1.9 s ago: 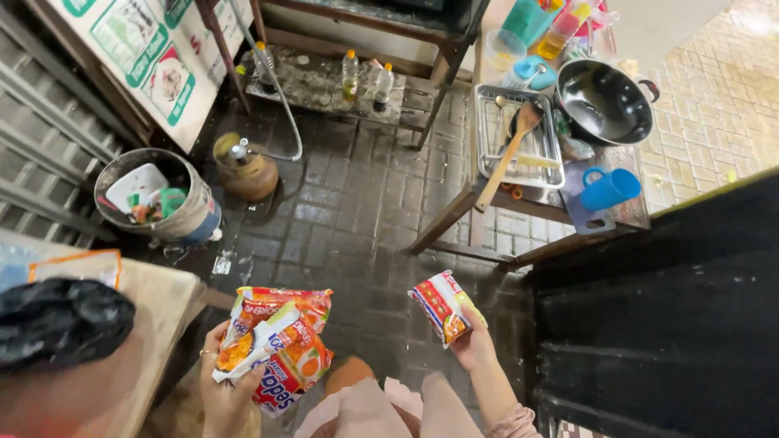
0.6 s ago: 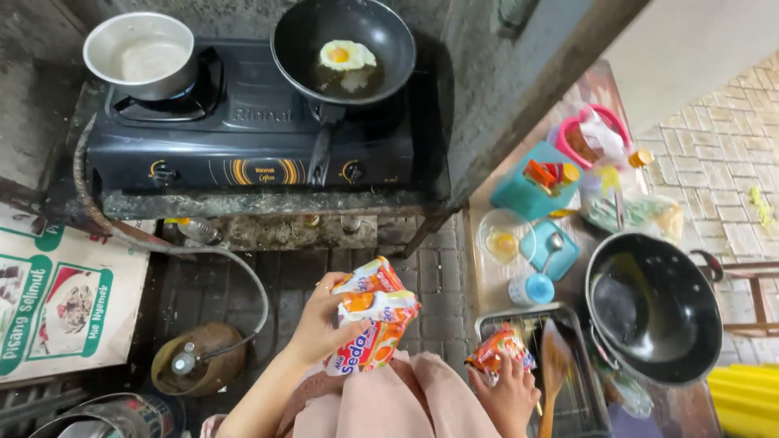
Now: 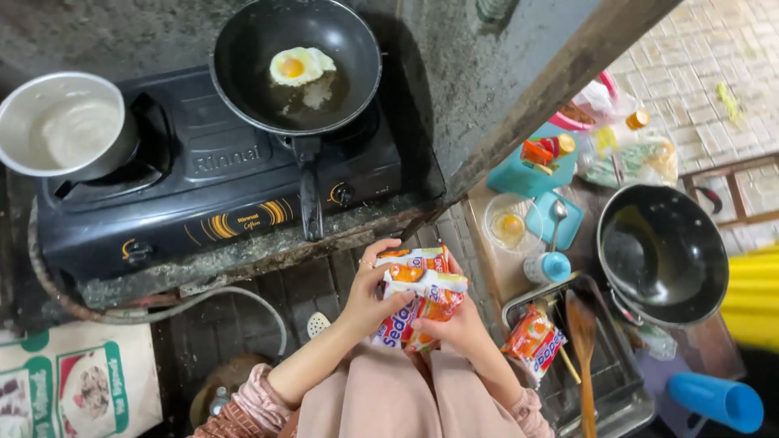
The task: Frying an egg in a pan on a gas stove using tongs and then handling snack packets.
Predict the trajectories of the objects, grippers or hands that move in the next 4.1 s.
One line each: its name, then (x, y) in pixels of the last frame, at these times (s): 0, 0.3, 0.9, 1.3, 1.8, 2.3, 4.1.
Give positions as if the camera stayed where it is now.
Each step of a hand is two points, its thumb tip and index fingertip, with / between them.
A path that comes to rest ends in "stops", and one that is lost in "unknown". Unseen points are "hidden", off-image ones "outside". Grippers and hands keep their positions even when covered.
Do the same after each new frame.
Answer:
single orange instant noodle packet: (533, 342) (533, 342) (533, 342) (533, 342) (546, 345) (562, 333) (444, 310)
bunch of Mie Sedaap noodle packets: (417, 296) (427, 295) (456, 346) (554, 385) (586, 391) (579, 369) hidden
left hand: (414, 294)/(411, 276) (399, 272)/(398, 238) (449, 325)/(446, 318) (502, 351)/(489, 333) (512, 347)/(499, 331) (514, 320)/(507, 306) outside
right hand: (404, 326)/(441, 254) (443, 296)/(452, 273) (470, 345)/(485, 333) (568, 379)/(569, 370) (595, 385)/(593, 382) (588, 369)/(619, 376) (380, 211)/(396, 191)

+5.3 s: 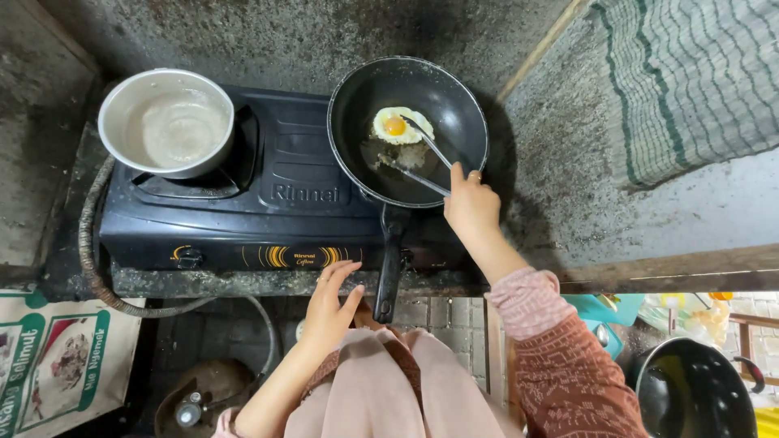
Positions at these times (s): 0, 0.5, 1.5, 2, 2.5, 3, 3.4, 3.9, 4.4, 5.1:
metal tongs: (425, 161) (419, 157) (429, 144) (423, 151) (429, 149) (443, 133) (449, 140) (446, 134) (448, 138) (472, 145)
left hand: (361, 286)/(360, 265) (322, 283)/(325, 265) (311, 283)/(314, 266) (305, 288)/(308, 271) (305, 291)/(310, 274) (304, 289)/(309, 273) (302, 288)/(306, 272) (300, 287)/(304, 270) (299, 285)/(303, 269) (329, 289)/(334, 272)
right hand: (448, 202)/(459, 168) (438, 199)/(455, 166) (443, 182)/(461, 148) (438, 186)/(454, 155) (439, 186)/(460, 162) (467, 180)/(477, 140) (474, 183)/(483, 143) (470, 177)/(478, 137) (472, 180)/(482, 141) (500, 171)/(513, 180)

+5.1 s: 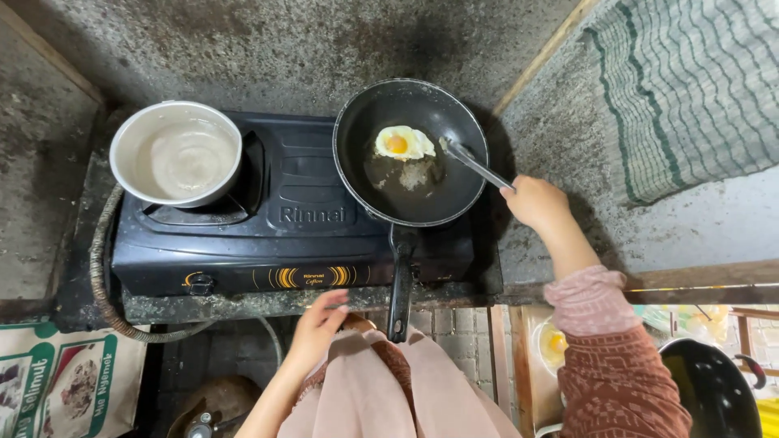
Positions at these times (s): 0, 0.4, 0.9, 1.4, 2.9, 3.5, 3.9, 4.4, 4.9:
metal tongs: (476, 164) (451, 167) (452, 163) (446, 170) (445, 186) (420, 176) (429, 182) (428, 180) (444, 176)
left hand: (344, 310)/(347, 293) (391, 301)/(390, 282) (382, 303)/(381, 287) (377, 306)/(375, 288) (402, 314)/(404, 298) stops
right hand: (505, 188)/(517, 196) (477, 186)/(486, 188) (476, 185)/(486, 191) (473, 187)/(476, 205) (477, 195)/(481, 221) (440, 187)/(434, 207) (451, 192)/(449, 212) (452, 195)/(450, 216) (473, 191)/(474, 212)

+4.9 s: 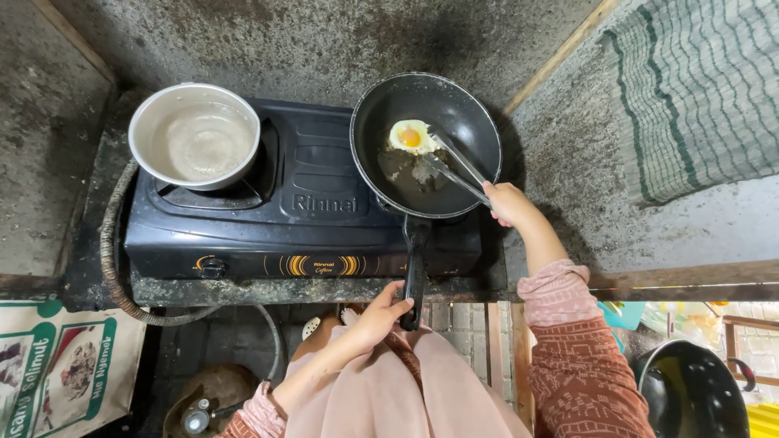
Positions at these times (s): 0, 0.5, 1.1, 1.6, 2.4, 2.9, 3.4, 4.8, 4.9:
metal tongs: (459, 168) (453, 160) (442, 157) (480, 158) (474, 140) (441, 167) (438, 162) (472, 167) (467, 162)
fried egg: (413, 136) (414, 137) (410, 138) (417, 139) (431, 143) (429, 138) stops
left hand: (414, 299)/(414, 284) (413, 300)/(412, 284) (414, 299)/(412, 284) (407, 301)/(394, 284) (356, 292)/(342, 263) (407, 303)/(399, 285) (419, 306)/(410, 288) stops
right hand: (487, 184)/(487, 205) (478, 177)/(480, 200) (465, 173)/(466, 197) (508, 179)/(520, 188) (500, 166)/(506, 167) (462, 206)/(476, 179) (451, 197)/(466, 176) (491, 209)/(508, 180) (485, 203)/(502, 175)

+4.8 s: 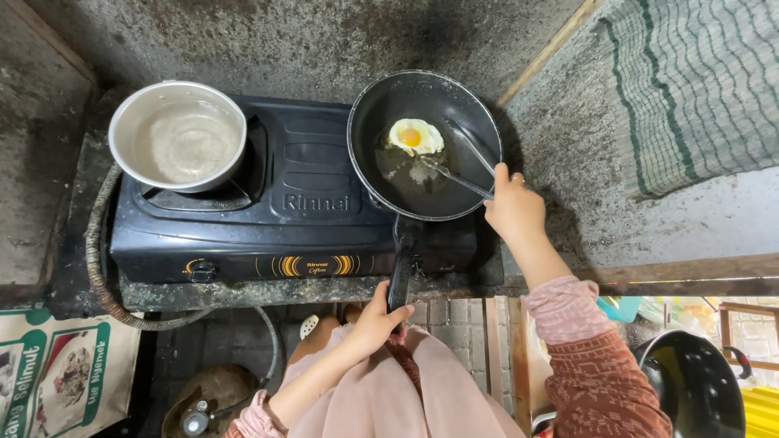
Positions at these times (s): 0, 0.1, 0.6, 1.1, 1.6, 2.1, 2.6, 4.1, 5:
metal tongs: (465, 163) (459, 158) (455, 172) (448, 167) (468, 148) (467, 148) (465, 150) (507, 148) (458, 149)
black frying pan: (425, 145) (424, 144) (424, 145) (425, 144) (422, 143) (422, 142) (421, 142) (425, 153) (418, 185)
fried egg: (415, 136) (415, 136) (415, 136) (415, 136) (415, 136) (415, 136) (415, 136) (421, 141) (419, 169)
left hand: (411, 309)/(402, 291) (411, 309)/(402, 291) (409, 308)/(401, 290) (410, 307)/(400, 288) (395, 302)/(386, 284) (395, 301)/(388, 284) (395, 302)/(387, 283) (392, 300)/(385, 287) (359, 342)/(361, 321)
right hand: (484, 205)/(501, 176) (479, 200)/(495, 171) (472, 207)/(490, 176) (460, 202)/(481, 178) (498, 191)/(508, 165) (496, 190)/(506, 163) (497, 192)/(506, 164) (537, 196)/(546, 191) (504, 171)/(512, 166)

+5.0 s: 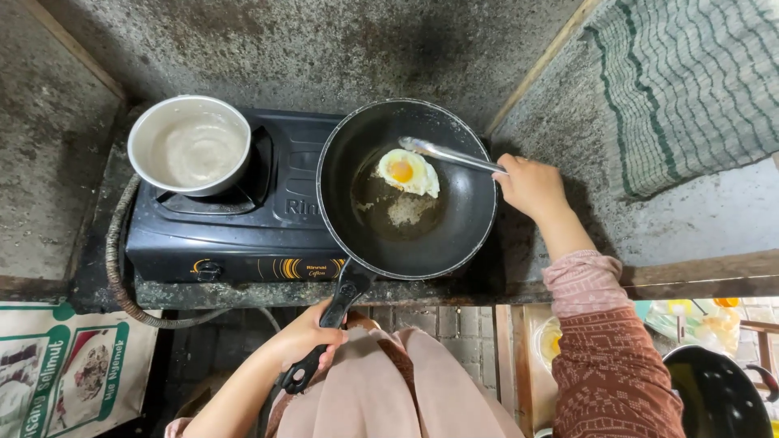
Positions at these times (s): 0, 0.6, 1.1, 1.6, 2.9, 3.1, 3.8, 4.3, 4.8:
metal tongs: (452, 156) (437, 165) (457, 158) (446, 167) (438, 230) (430, 224) (422, 221) (419, 211) (415, 206)
black frying pan: (407, 189) (412, 201) (406, 203) (405, 206) (394, 193) stops
fried egg: (408, 173) (412, 186) (408, 186) (408, 189) (394, 178) (394, 178) (391, 175) stops
left hand: (346, 340)/(350, 320) (344, 351)/(344, 337) (342, 356)/(350, 332) (342, 359)/(337, 347) (353, 344)/(352, 329) (355, 343)/(356, 328) (353, 344)/(351, 331) (357, 345)/(358, 332) (358, 343)/(360, 331)
right hand: (497, 176)/(506, 172) (490, 172)/(492, 165) (507, 171)/(510, 166) (498, 175)/(501, 171) (477, 260)/(485, 275) (463, 255)/(473, 270) (454, 250)/(464, 265) (445, 241)/(454, 256) (441, 234)/(449, 252)

